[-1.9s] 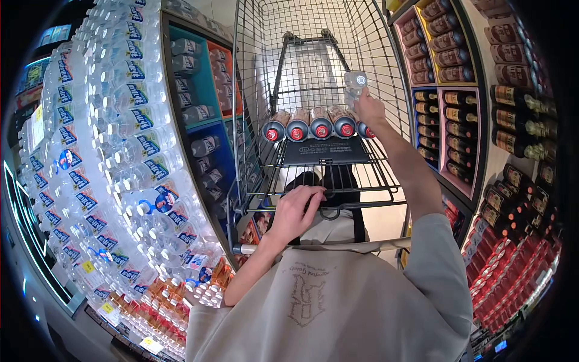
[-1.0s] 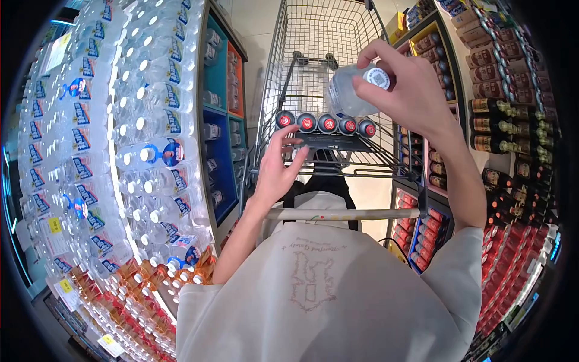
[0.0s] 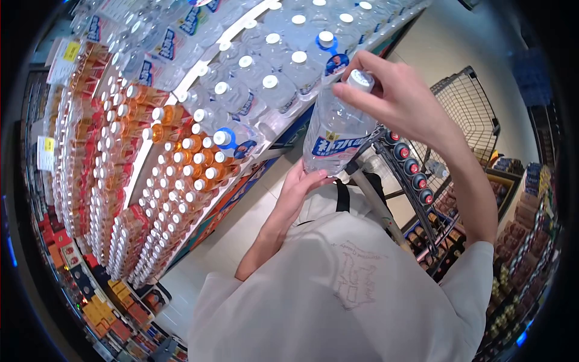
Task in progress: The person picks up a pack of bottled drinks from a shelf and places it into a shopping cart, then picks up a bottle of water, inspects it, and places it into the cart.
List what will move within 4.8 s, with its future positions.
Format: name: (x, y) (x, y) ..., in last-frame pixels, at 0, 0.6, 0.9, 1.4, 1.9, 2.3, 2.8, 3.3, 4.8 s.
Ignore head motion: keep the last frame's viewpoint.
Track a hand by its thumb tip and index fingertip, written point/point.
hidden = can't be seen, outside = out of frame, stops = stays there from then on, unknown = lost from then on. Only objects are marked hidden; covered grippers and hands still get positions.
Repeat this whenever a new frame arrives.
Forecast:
clear drink bottle with blue and pink label: (338, 129) (269, 124) (260, 121) (278, 94) hidden hidden hidden hidden hidden
clear drink bottle with blue and green label: (436, 168) (436, 168) (436, 168) (436, 168) (436, 168) (436, 168) (441, 166) (500, 196) (447, 160)
left hand: (322, 168)/(326, 154) (281, 142)/(285, 137) (273, 135)/(280, 132) (276, 135)/(284, 132) (377, 159)/(379, 154) (414, 201)/(417, 198) (414, 191)/(416, 186) (454, 212)/(466, 166) (423, 136)/(455, 186)
right hand: (341, 92)/(354, 81) (248, 132)/(252, 114) (243, 124)/(248, 108) (295, 165)/(290, 144) (426, 196)/(424, 191) (443, 183)/(452, 176) (445, 168)/(450, 165) (512, 200)/(513, 198) (418, 197)/(453, 177)

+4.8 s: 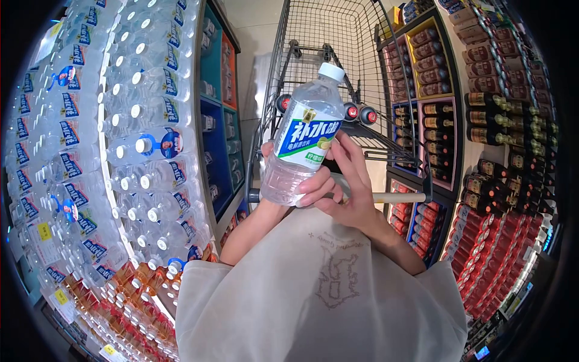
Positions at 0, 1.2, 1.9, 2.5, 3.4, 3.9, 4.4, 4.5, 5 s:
clear drink bottle with blue and green label: (303, 136) (349, 121) (387, 106) (394, 47) (298, 71) (329, 34) stops
wire shopping cart: (337, 91) (337, 91) (337, 91) (337, 91) (326, 87) (328, 81) (336, 69) (337, 64) (351, 30)
left hand: (258, 144)/(339, 150) (298, 121)/(353, 132) (359, 173)/(345, 136) (349, 145)/(348, 132) (342, 140)/(343, 139) (348, 142)/(348, 141) (358, 123)/(355, 125) (360, 112)/(358, 115) (374, 56)/(371, 59)
right hand: (310, 201)/(328, 144) (346, 167)/(368, 122) (369, 116)/(375, 103) (368, 70)/(374, 68) (284, 84)/(291, 79) (349, 104)/(351, 88) (406, 167)/(402, 167) (410, 155)/(406, 156) (421, 100)/(418, 102)

